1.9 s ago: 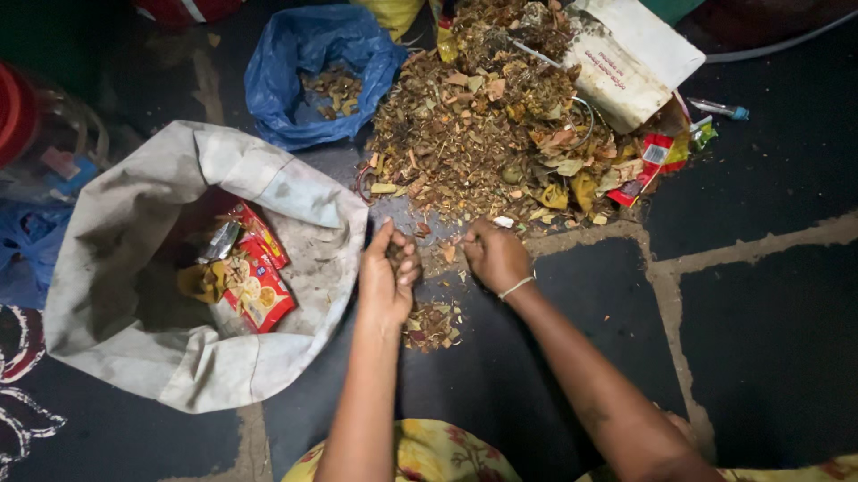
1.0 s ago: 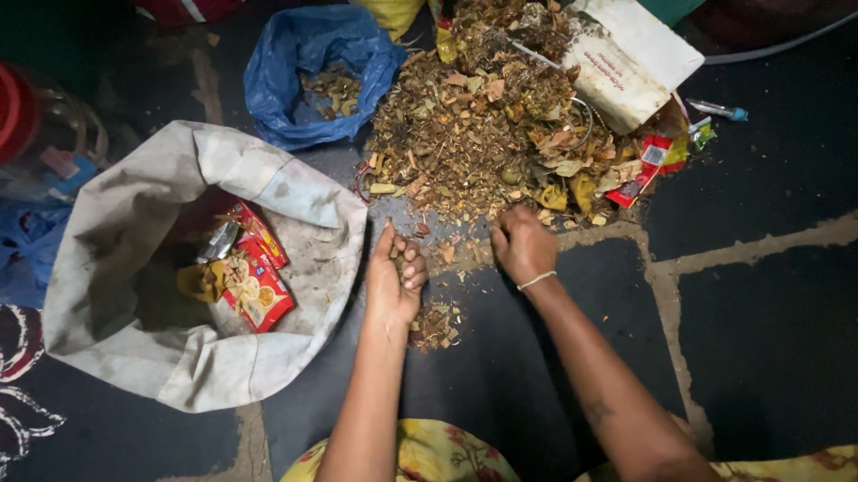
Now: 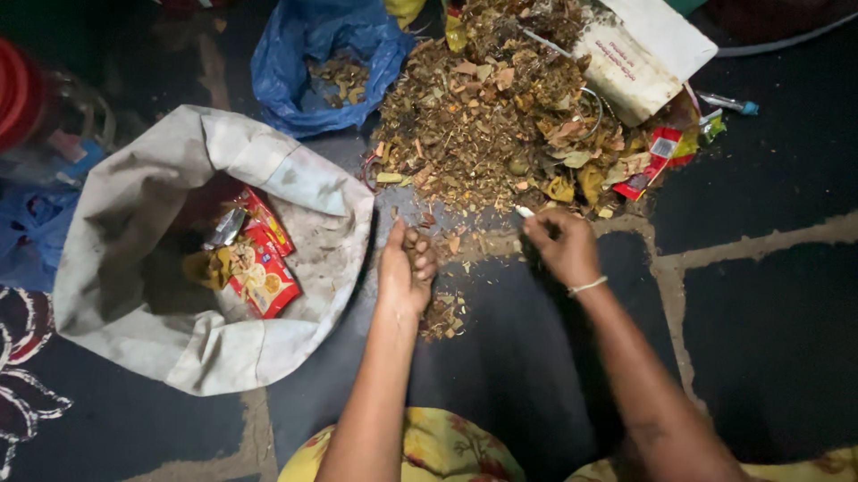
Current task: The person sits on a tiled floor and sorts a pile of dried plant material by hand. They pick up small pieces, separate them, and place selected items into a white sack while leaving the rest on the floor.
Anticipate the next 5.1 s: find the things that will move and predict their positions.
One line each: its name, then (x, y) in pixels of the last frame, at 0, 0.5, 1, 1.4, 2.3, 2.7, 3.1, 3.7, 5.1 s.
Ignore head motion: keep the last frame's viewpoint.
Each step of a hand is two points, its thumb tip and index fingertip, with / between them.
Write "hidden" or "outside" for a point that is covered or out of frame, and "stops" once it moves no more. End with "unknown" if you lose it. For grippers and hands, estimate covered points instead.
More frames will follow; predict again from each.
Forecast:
left hand: (398, 218)/(410, 238) (396, 219)/(404, 241) (397, 219)/(406, 238) (396, 218)/(405, 239) (394, 217)/(403, 237) (395, 216)/(403, 236) (396, 216)/(402, 235) (382, 230)/(405, 229) (383, 218)/(402, 224)
right hand: (520, 225)/(523, 218) (525, 251)/(530, 249) (557, 244)/(553, 235) (527, 254)/(529, 251) (530, 233)/(535, 226) (540, 222)/(542, 220) (512, 282)/(516, 276) (428, 270)/(431, 259) (456, 224)/(452, 217)

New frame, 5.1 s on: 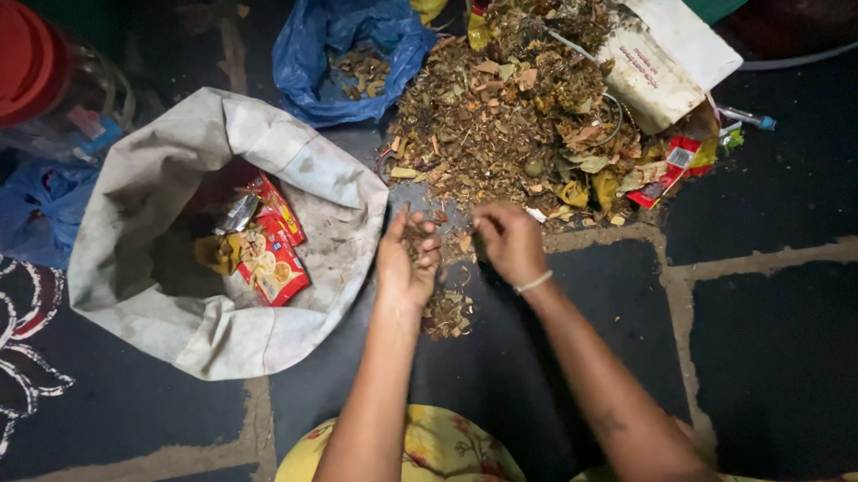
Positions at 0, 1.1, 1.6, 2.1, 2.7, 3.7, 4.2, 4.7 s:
handful of dried leaf pieces: (413, 245) (362, 230) (358, 231) (354, 234) (373, 223) (361, 237) (414, 237) (412, 235)
left hand: (399, 209)/(418, 217) (335, 202)/(353, 208) (331, 204)/(350, 209) (329, 208)/(344, 209) (342, 208)/(359, 190) (333, 199)/(351, 218) (397, 203)/(419, 218) (399, 202)/(419, 217)
right hand: (473, 219)/(470, 212) (443, 283)/(434, 273) (432, 292)/(422, 283) (406, 218)/(412, 206) (428, 200)/(430, 199) (486, 254)/(499, 234) (495, 252)/(505, 247) (511, 258)/(536, 228)

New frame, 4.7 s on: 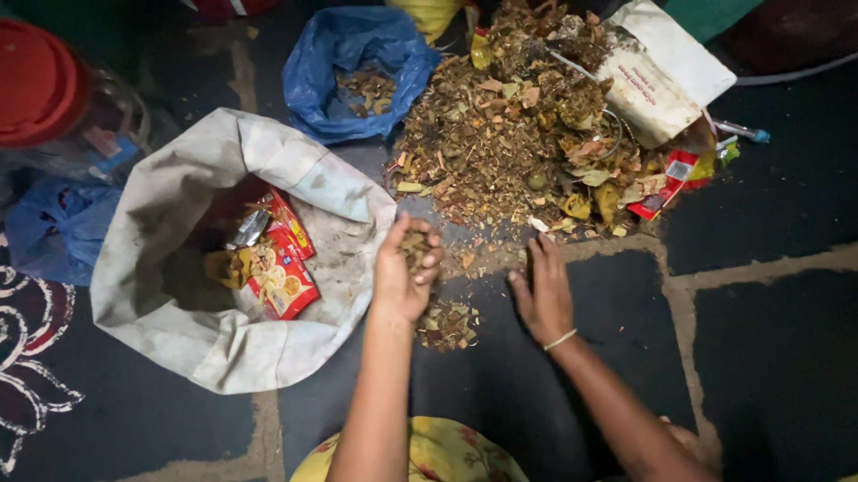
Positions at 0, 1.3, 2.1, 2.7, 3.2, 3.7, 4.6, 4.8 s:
handful of dried leaf pieces: (414, 248) (375, 248) (384, 245) (391, 244) (394, 248) stops
left hand: (402, 216)/(421, 230) (358, 216)/(376, 229) (372, 215)/(386, 226) (378, 214)/(392, 226) (383, 215)/(397, 227) stops
right hand: (511, 269)/(534, 240) (484, 234)/(471, 209) (470, 277)/(467, 259) (523, 294)/(528, 285) (516, 256)/(513, 245) (565, 242)/(566, 238) (513, 236)/(514, 233) (528, 230)/(527, 231)

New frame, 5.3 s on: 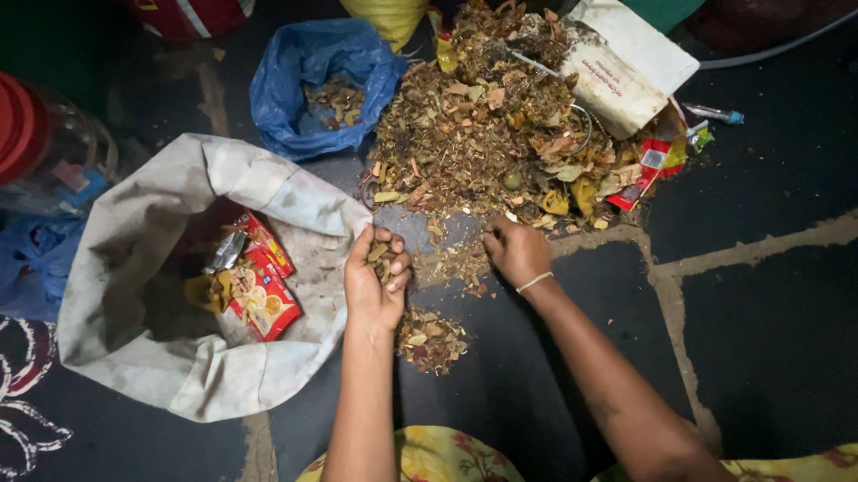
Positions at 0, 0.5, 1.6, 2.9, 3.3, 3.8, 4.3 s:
handful of dried leaf pieces: (382, 258) (382, 256) (382, 258) (383, 260) (396, 259) (417, 261) (377, 258)
small white scrap: (511, 217) (511, 217) (511, 217) (504, 223) (443, 250) (409, 272) (395, 313)
left hand: (366, 230)/(381, 240) (366, 227)/(381, 239) (366, 229)/(381, 240) (368, 231)/(381, 242) (370, 230)/(404, 236) (400, 236)/(421, 245) (350, 231)/(369, 240)
right hand: (492, 236)/(490, 232) (520, 243)/(523, 236) (525, 235)/(532, 217) (509, 229)/(512, 220) (453, 257)/(453, 251) (424, 280)/(425, 260) (423, 304)/(423, 296)

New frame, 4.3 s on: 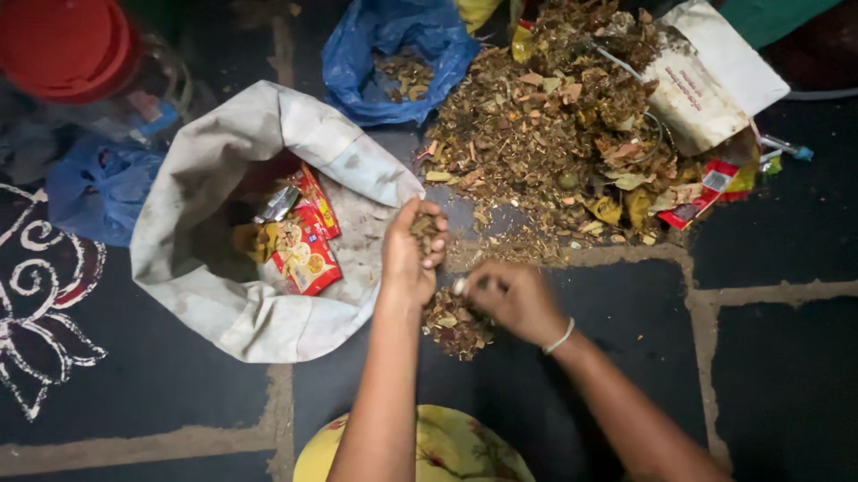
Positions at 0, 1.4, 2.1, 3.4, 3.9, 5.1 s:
handful of dried leaf pieces: (425, 233) (403, 73) stops
small white scrap: (459, 285) (419, 180) hidden hidden hidden hidden
yellow peel piece: hidden hidden (527, 237) (444, 249) (277, 238) (277, 238)
left hand: (413, 200)/(430, 211) (418, 191)/(410, 167) (462, 210)/(469, 199) (437, 218)/(451, 227) (477, 233)/(473, 207) (461, 233)/(465, 226)
right hand: (471, 285)/(472, 277) (466, 59)/(452, 65) (561, 252)/(548, 222) (520, 256)/(526, 234) (514, 249)/(514, 221) (529, 236)/(528, 229)

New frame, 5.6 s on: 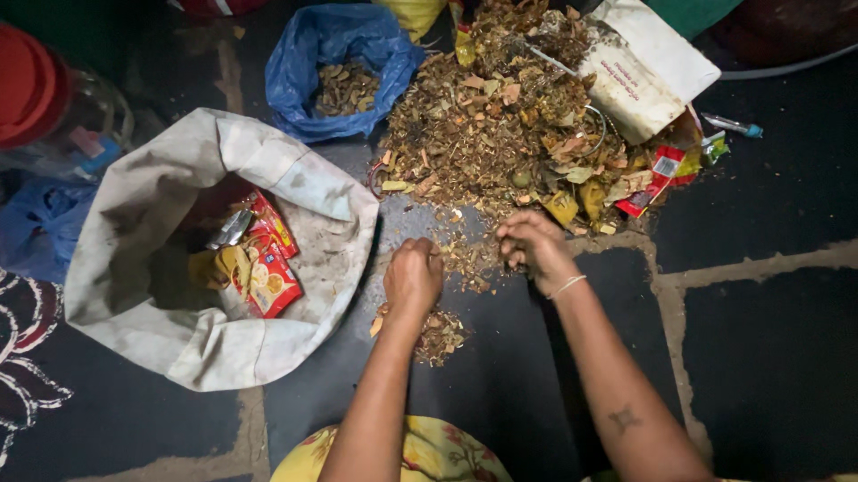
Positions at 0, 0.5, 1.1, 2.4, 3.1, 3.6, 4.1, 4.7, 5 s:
small bunch of brown plant bits: (511, 254) (515, 252) (517, 246) (532, 254) (527, 251) (487, 260) (445, 269) (412, 261) (402, 257)
left hand: (436, 258)/(432, 251) (455, 264)/(461, 240) (440, 240)/(440, 233) (447, 244)/(449, 246) (467, 276)/(470, 267) (452, 238)/(454, 237) (432, 243)/(448, 246) (401, 224)/(408, 245) (393, 224)/(401, 243)
right hand: (506, 230)/(504, 227) (518, 233)/(520, 231) (518, 235)/(521, 231) (532, 233)/(532, 232) (525, 228)/(522, 238) (508, 228)/(514, 221) (461, 263)/(457, 256) (503, 218)/(510, 215) (482, 233)/(491, 228)

